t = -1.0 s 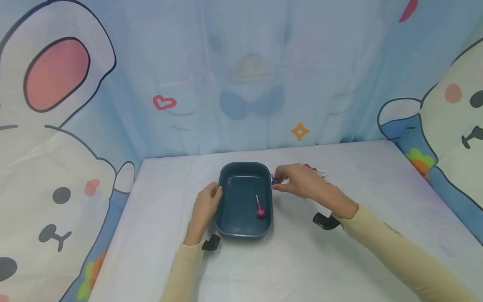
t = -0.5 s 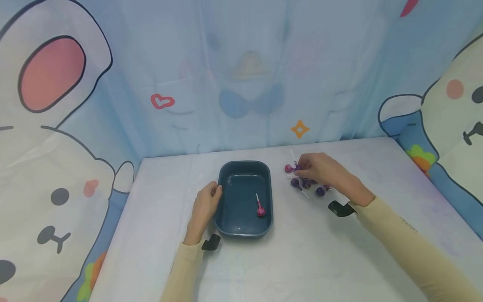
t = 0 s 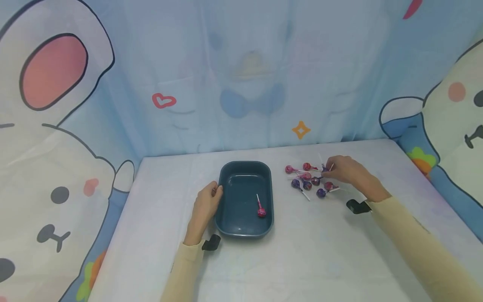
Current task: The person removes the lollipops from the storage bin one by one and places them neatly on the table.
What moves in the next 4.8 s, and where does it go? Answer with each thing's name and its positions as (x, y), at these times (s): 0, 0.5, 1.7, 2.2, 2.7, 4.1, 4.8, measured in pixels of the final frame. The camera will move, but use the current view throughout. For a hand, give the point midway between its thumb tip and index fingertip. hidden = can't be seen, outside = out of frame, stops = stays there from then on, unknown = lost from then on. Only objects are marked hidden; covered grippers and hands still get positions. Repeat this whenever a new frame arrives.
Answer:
purple lollipop: (325, 169) (333, 174) hidden (335, 177) stops
pink lollipop: (261, 212) (261, 212) (261, 212) (261, 212) (261, 212) hidden (274, 180)
right hand: (335, 173) (343, 178) (309, 167) (279, 183) (266, 200) (265, 197) (287, 186)

